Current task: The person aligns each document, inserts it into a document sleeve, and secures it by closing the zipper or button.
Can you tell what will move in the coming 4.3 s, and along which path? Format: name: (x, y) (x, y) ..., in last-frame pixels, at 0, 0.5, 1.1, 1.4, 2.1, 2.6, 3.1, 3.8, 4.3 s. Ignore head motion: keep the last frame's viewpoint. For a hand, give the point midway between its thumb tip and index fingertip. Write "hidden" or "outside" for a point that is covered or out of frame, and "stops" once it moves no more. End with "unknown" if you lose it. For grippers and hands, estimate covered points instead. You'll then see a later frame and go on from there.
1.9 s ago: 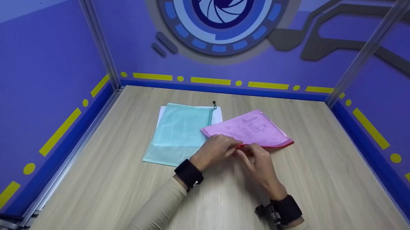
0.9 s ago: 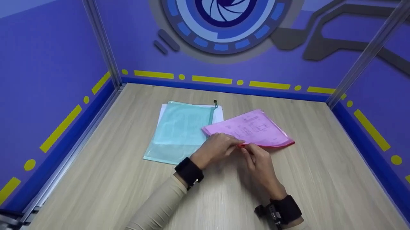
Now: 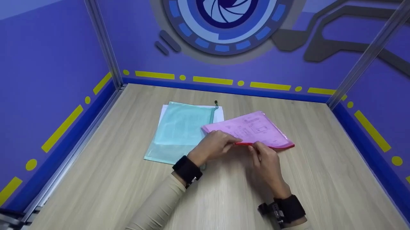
left hand: (241, 144) (238, 141) (238, 141) (238, 140) (237, 139) (236, 138) (236, 136) (235, 133) (235, 132)
right hand: (252, 152) (255, 150) (255, 150) (255, 150) (257, 149) (259, 149) stops

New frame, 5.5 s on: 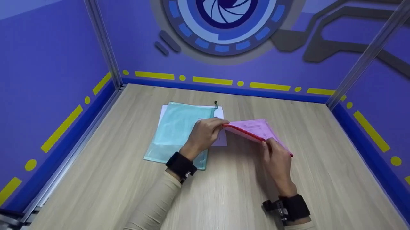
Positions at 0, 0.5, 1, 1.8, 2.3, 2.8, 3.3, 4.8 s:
pink zipper document sleeve: (251, 130) (250, 129) (249, 129) (246, 128) stops
left hand: (229, 126) (226, 127) (222, 125) (221, 128) (218, 128) (215, 129) (212, 126) (209, 120)
right hand: (266, 147) (265, 146) (270, 145) (270, 145) (271, 145) (271, 145) (272, 145) (295, 139)

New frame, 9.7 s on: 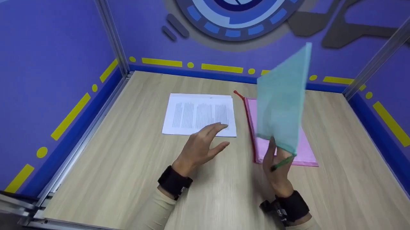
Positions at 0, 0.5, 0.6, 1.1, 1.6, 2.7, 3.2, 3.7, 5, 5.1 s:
green zipper document sleeve: (283, 102) (251, 130) (249, 129) (240, 125) (236, 125) (235, 124) (236, 124) (236, 124) (242, 125) (242, 125)
left hand: (229, 137) (227, 145) (228, 147) (234, 150) (235, 150) (233, 149) (232, 148) (231, 147) (225, 143) (225, 143)
right hand: (273, 135) (264, 141) (263, 142) (253, 143) (233, 158) (243, 153) (245, 152) (247, 151) (252, 150) (252, 150)

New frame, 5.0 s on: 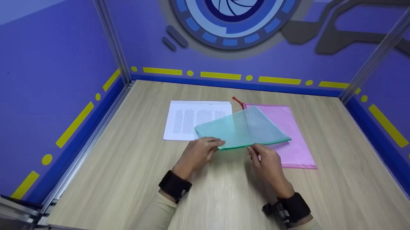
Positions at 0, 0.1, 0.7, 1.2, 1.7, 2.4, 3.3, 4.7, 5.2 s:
left hand: (225, 148) (224, 147) (222, 146) (222, 145) (221, 144) (219, 143) (217, 141) (215, 138) (209, 134)
right hand: (251, 154) (251, 154) (253, 152) (256, 151) (258, 149) (260, 148) (264, 146) (273, 144) (279, 143)

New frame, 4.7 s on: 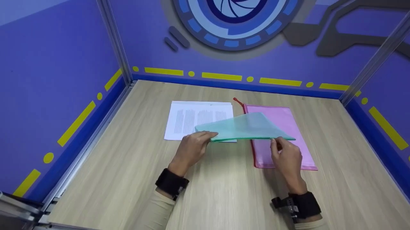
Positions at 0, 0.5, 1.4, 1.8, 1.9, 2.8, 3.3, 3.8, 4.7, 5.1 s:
green zipper document sleeve: (243, 128) (242, 127) (240, 125) (237, 128) (236, 130) (283, 143) stops
stack of printed white sheets: (201, 121) (201, 121) (201, 121) (201, 121) (201, 121) (201, 121) (200, 121) (194, 132) (200, 135) (200, 138)
left hand: (216, 138) (210, 134) (198, 127) (207, 131) (210, 132) (198, 140) (193, 141) (201, 148) (209, 143) (208, 149)
right hand: (274, 145) (280, 144) (289, 143) (273, 139) (264, 142) (269, 153) (269, 156) (274, 154) (277, 149) (277, 149)

